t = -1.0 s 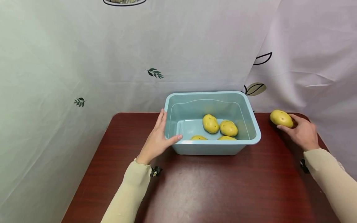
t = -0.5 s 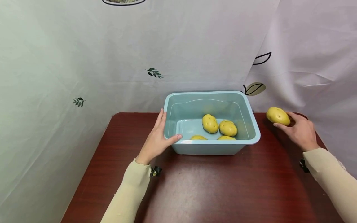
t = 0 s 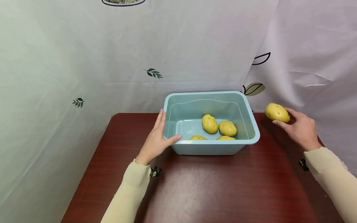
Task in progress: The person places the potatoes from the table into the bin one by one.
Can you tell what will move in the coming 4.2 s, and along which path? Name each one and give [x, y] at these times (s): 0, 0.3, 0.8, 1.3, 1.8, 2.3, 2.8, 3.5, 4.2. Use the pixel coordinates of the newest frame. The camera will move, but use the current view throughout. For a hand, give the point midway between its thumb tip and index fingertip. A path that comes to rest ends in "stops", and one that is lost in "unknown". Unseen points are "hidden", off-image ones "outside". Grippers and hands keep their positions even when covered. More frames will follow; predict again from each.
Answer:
yellow potato: [277, 113] [277, 112] [276, 110] [271, 106] [262, 105] [256, 103] [247, 103] [237, 104] [234, 107]
right hand: [282, 116] [282, 115] [280, 113] [276, 110] [267, 109] [260, 107] [250, 106] [238, 105] [234, 107]

